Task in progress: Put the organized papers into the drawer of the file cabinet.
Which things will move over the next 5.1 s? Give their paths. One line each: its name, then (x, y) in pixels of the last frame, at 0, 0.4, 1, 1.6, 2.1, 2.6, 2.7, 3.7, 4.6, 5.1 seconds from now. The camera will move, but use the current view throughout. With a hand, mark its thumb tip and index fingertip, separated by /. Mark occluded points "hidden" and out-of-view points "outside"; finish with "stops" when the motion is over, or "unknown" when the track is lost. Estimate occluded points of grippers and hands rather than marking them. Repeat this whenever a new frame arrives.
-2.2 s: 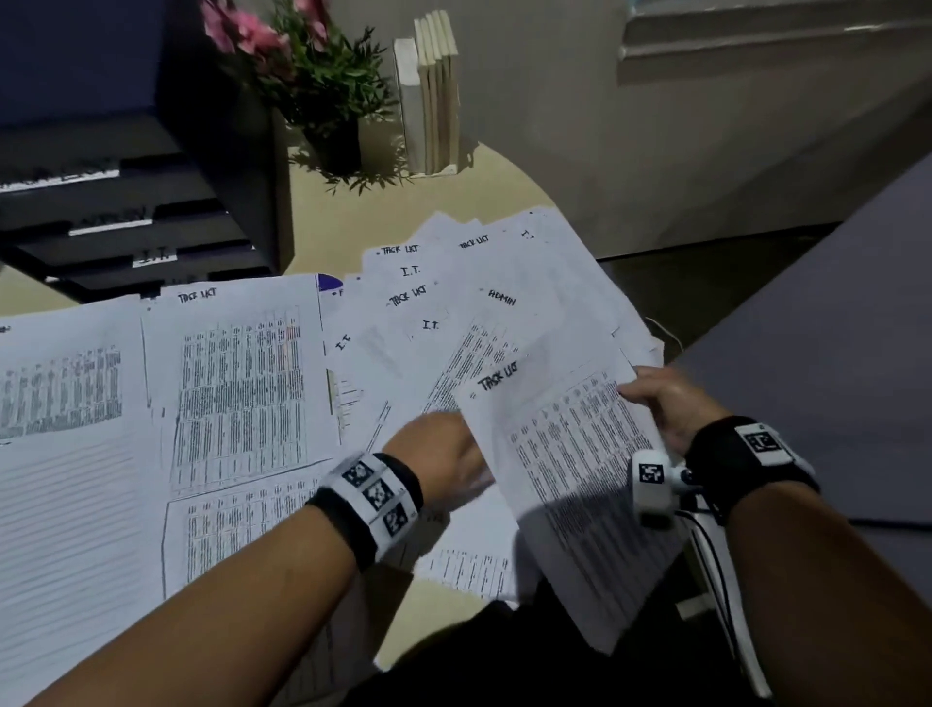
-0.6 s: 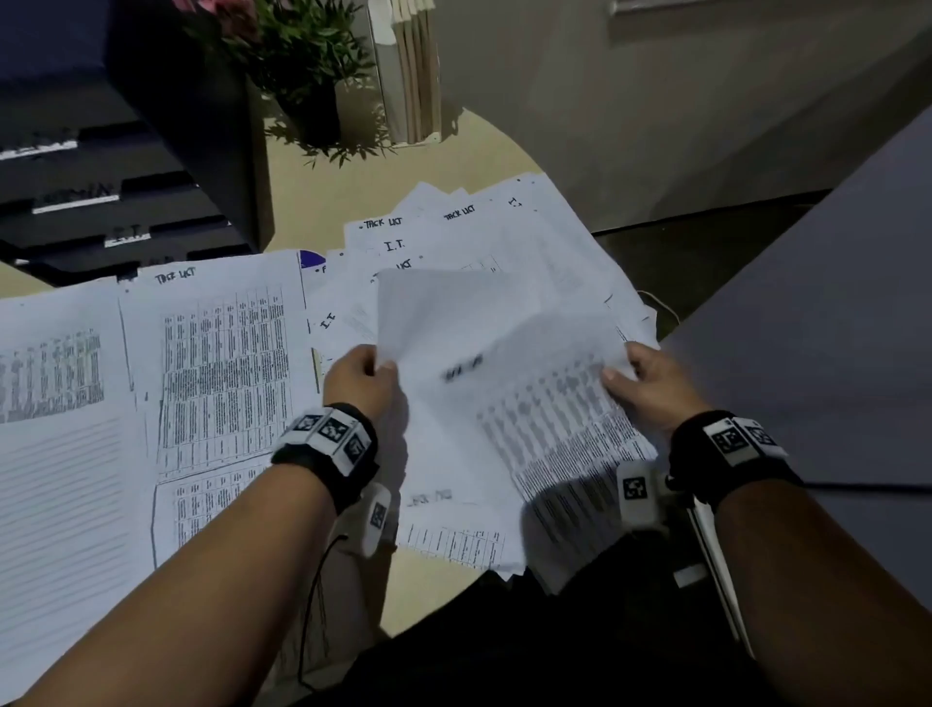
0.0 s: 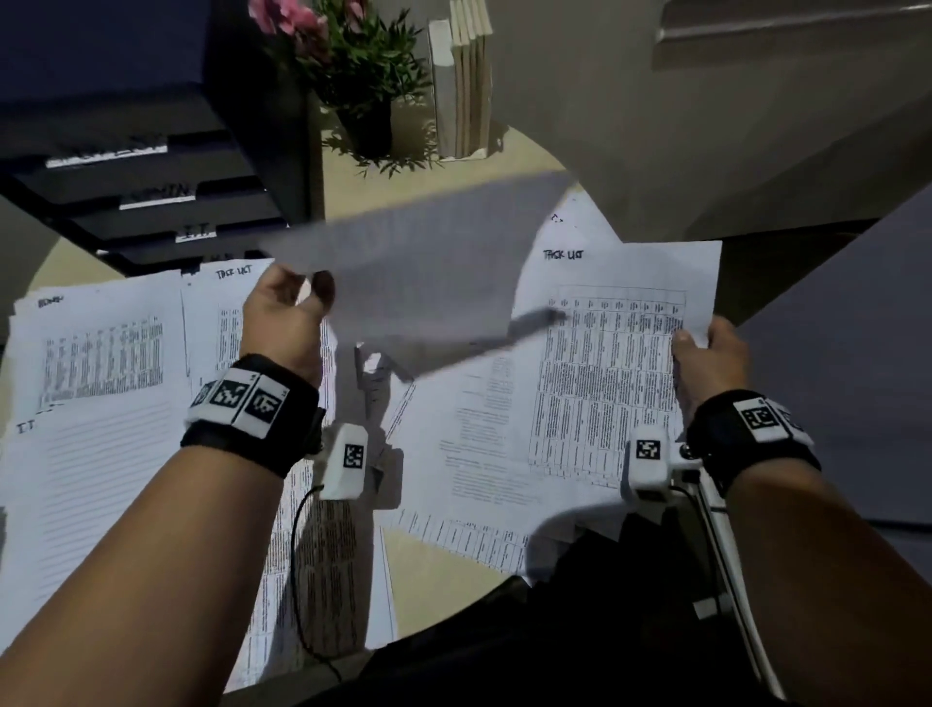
task list sheets: (612, 372) (625, 366) (498, 448) (486, 436) (558, 368) (430, 448) (431, 449) (433, 485) (408, 447) (429, 430)
admin sheet: hidden hidden hidden (399, 438) (376, 412) (333, 337) (343, 341) (439, 371) (339, 324) hidden
task list sheet with table: (422, 270) (434, 430) hidden hidden hidden hidden hidden hidden hidden hidden
task list sheet with table: hidden hidden hidden hidden hidden (481, 292) (481, 292) (481, 292) (517, 313) (430, 420)
left hand: (333, 279)/(323, 276) (337, 429)/(371, 405) (414, 410)/(399, 406) (352, 399)/(357, 410) (286, 419)/(309, 372) (301, 354)/(345, 413) (303, 357)/(338, 412) (375, 414)/(372, 388) (333, 390)/(316, 382) (324, 345)/(331, 377)
right hand: (678, 331)/(675, 320) (693, 321)/(690, 303) (562, 383)/(565, 374) (553, 373)/(552, 369) (628, 308)/(620, 280) (492, 369)/(484, 351) (494, 368)/(488, 352) (534, 320)/(529, 324) (584, 273)/(584, 280) (489, 353)/(505, 356)

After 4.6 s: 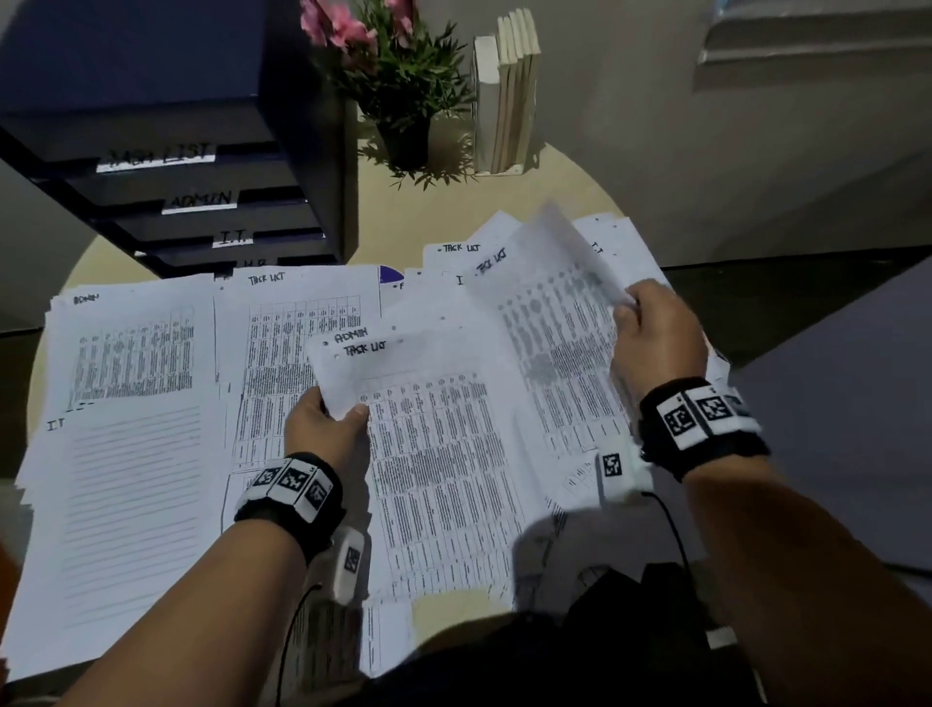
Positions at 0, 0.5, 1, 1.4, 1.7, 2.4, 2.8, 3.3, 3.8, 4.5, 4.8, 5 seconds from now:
task list sheets: (434, 466) (458, 452) (446, 500) (447, 498) (463, 487) (466, 490) (476, 501) (493, 496) (493, 470) (475, 483) (421, 439) (353, 447)
admin sheet: (371, 338) hidden hidden hidden (430, 374) (431, 380) (437, 374) (445, 365) (454, 357) hidden hidden hidden
task list sheet with table: (561, 343) (466, 447) hidden hidden hidden hidden hidden hidden hidden hidden hidden hidden
I.T. text sheets: hidden (523, 313) (537, 335) (534, 320) (519, 318) (439, 359) (463, 381) (522, 347) (485, 324) (447, 330) (374, 293) (249, 301)
H.R. sheet with table: hidden hidden hidden hidden hidden hidden hidden hidden hidden hidden (538, 342) (488, 306)
left hand: (362, 405)/(345, 396) (359, 362)/(359, 390) (385, 454)/(382, 423) (387, 457)/(384, 435) (390, 439)/(388, 416) (387, 438)/(387, 427) (404, 447)/(415, 432) (432, 409)/(426, 402) (417, 412)/(417, 402) (411, 433)/(395, 424) (339, 406)/(333, 399) (240, 434)/(232, 432)
right hand: (626, 302)/(626, 309) (523, 377)/(539, 381) (577, 382)/(620, 343) (614, 362)/(610, 361) (597, 385)/(586, 374) (556, 387)/(588, 333) (577, 374)/(581, 364) (608, 378)/(608, 371) (592, 384)/(583, 372) (581, 394)/(592, 373) (613, 337)/(609, 345) (582, 312)/(570, 308)

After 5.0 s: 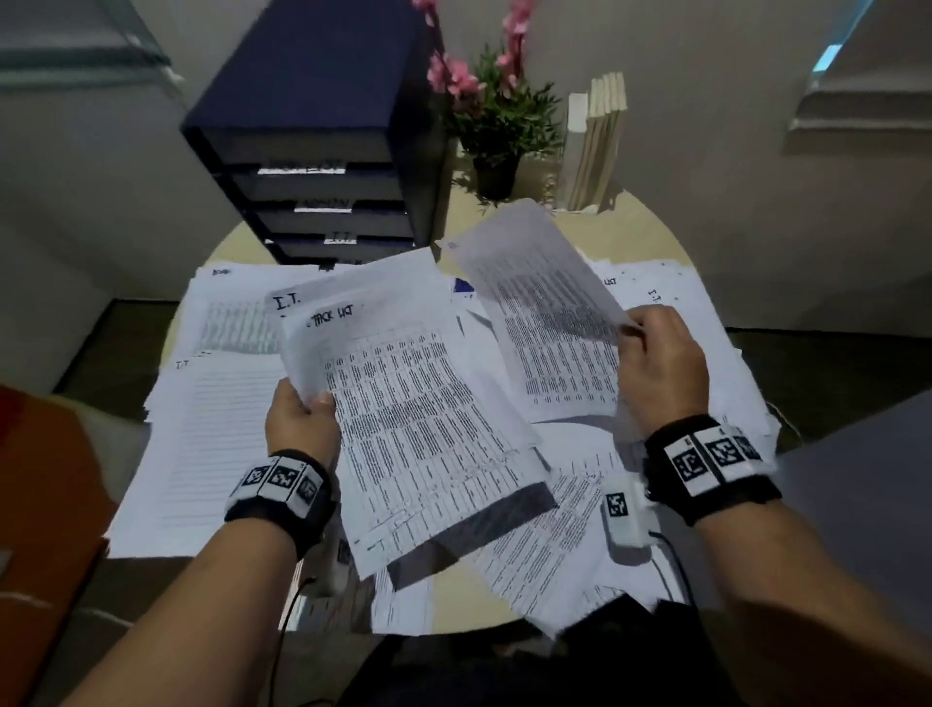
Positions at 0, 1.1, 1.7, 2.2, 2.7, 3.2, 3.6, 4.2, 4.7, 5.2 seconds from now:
task list sheets: (408, 423) (181, 478) (177, 528) (178, 486) (181, 483) (225, 455) (242, 455) (263, 446) (251, 448) (260, 448)
I.T. text sheets: (349, 284) (68, 394) (80, 418) (127, 360) (122, 352) (149, 400) (149, 401) (129, 390) stops
H.R. sheet with table: (546, 313) (383, 418) (371, 421) (375, 490) (352, 531) (297, 552) stops
left hand: (322, 390)/(315, 388) (112, 466)/(108, 466) (103, 507)/(106, 503) (118, 443)/(124, 441) (119, 435)/(131, 432) (155, 451)/(173, 436) (155, 453)/(157, 434) (157, 436)/(150, 425) (152, 423)/(147, 407) (148, 427)/(120, 384)
right hand: (631, 330)/(621, 325) (433, 422)/(431, 418) (425, 428)/(426, 420) (423, 492)/(419, 481) (383, 530)/(408, 487) (281, 442)/(320, 436) (326, 453)/(317, 461) (347, 457)/(337, 453) (337, 472)/(331, 457) (351, 473)/(341, 458)

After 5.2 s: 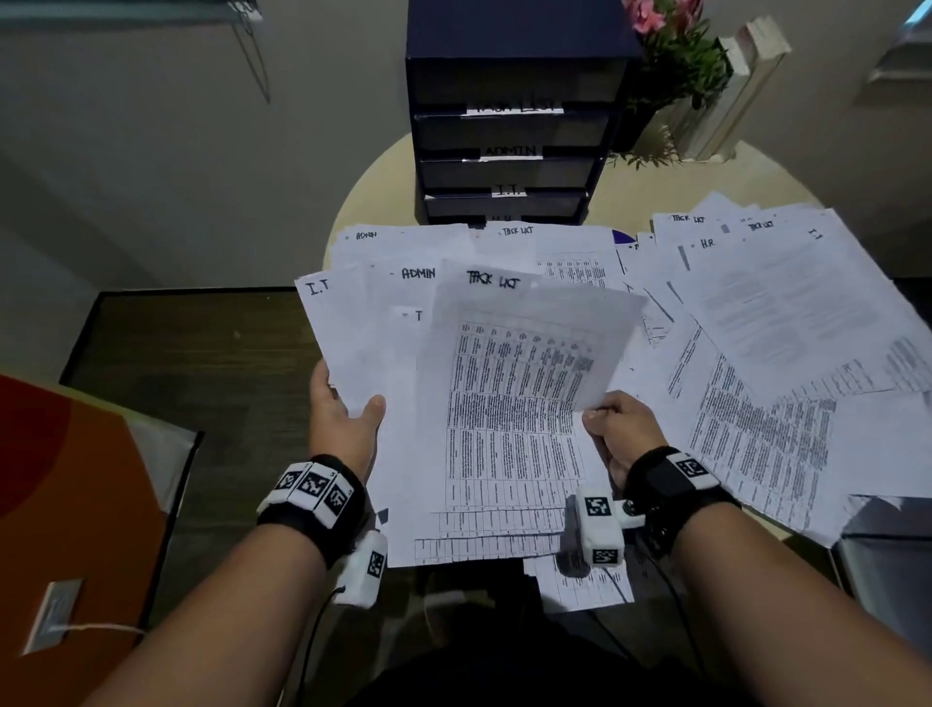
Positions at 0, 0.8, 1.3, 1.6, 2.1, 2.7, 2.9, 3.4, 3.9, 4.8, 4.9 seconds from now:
task list sheets: (510, 408) (493, 416) (556, 343) (542, 318) (554, 310) stops
admin sheet: (411, 335) (393, 407) (426, 398) (419, 400) (339, 366) (420, 334) (405, 357) (425, 310) (424, 305) stops
I.T. text sheets: (349, 357) (360, 363) (345, 342) (330, 343) (215, 321) (295, 384) (279, 383) (303, 369) (284, 396) (412, 465) (408, 473)
left hand: (377, 401)/(335, 357) (406, 421)/(392, 379) (374, 408)/(368, 370) (357, 413)/(352, 375) (274, 401)/(258, 355) (273, 416)/(268, 377) (296, 391)/(287, 383) (260, 420)/(192, 349) (227, 429)/(239, 408) (348, 465)/(343, 435) (343, 472)/(344, 439)
right hand: (587, 426)/(584, 411) (574, 421)/(575, 399) (622, 332)/(616, 331) (546, 380)/(538, 323) (489, 376)/(497, 328) (483, 341)/(485, 354) (467, 350)/(465, 348) (489, 321)/(482, 284) (453, 363)/(431, 337) (514, 408)/(489, 358) (508, 403)/(481, 361)

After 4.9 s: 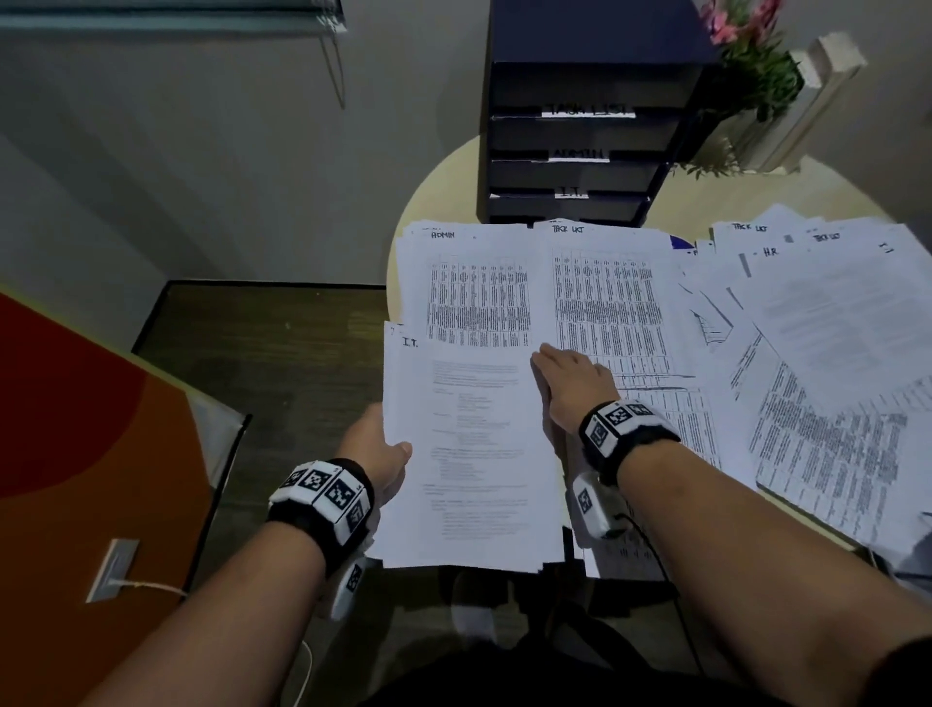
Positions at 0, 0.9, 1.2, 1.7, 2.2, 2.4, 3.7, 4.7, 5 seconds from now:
I.T. text sheets: (469, 449) (424, 480) (388, 486) (492, 424) (498, 427) (491, 434) (516, 403) stops
I.T. sheet with faint text: (837, 321) (837, 321) (837, 321) (837, 321) (837, 321) (837, 321) (818, 329) (811, 374) (810, 434)
H.R. sheet with table: (779, 257) (779, 257) (779, 257) (779, 257) (779, 257) (779, 257) (779, 257) (779, 257) (811, 300)
left hand: (405, 445)/(406, 415) (344, 485)/(352, 460) (285, 479)/(296, 474) (425, 440)/(424, 431) (432, 412)/(418, 419) (423, 413)/(405, 421) (804, 361)/(755, 339) (779, 360)/(769, 350) (817, 373)/(790, 362)
right hand: (564, 394)/(538, 352) (533, 364)/(511, 334) (527, 366)/(509, 336) (589, 376)/(578, 410) (578, 436)/(592, 397) (571, 458)/(575, 428) (922, 391)/(908, 361) (930, 344)/outside (884, 364)/(884, 328)

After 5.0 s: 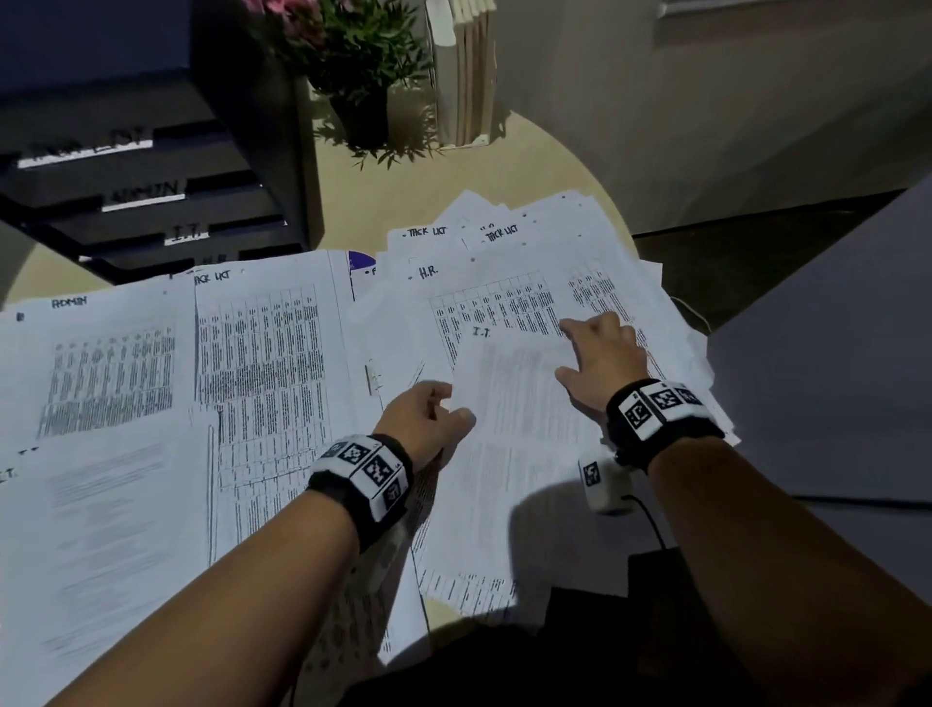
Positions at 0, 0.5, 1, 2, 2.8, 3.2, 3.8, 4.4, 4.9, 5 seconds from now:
I.T. sheet with faint text: (517, 452) (476, 433) (479, 373) (586, 464) (541, 414) (543, 442) (547, 470) (541, 449) (465, 431) (453, 437)
H.R. sheet with table: (492, 306) (477, 295) (454, 245) (538, 359) (452, 406) (501, 307) (489, 335) (513, 317) hidden hidden
task list and admin sheets: hidden hidden hidden (487, 322) (410, 341) (384, 325) (398, 293) (401, 339) (404, 294) (392, 300)
left hand: (467, 411)/(450, 399) (392, 412)/(391, 416) (400, 364)/(392, 370) (432, 386)/(425, 397) (411, 397)/(402, 380) (392, 395)/(384, 385) (389, 376)/(381, 374) (397, 390)/(368, 339) (392, 405)/(376, 397) (381, 411)/(365, 407)
right hand: (560, 368)/(565, 323) (551, 357)/(581, 336) (573, 335)/(565, 345) (631, 390)/(626, 386) (615, 362)/(616, 361) (608, 374)/(602, 359) (596, 379)/(589, 370) (596, 367)/(588, 351) (598, 335)/(603, 325) (605, 338)/(642, 309)

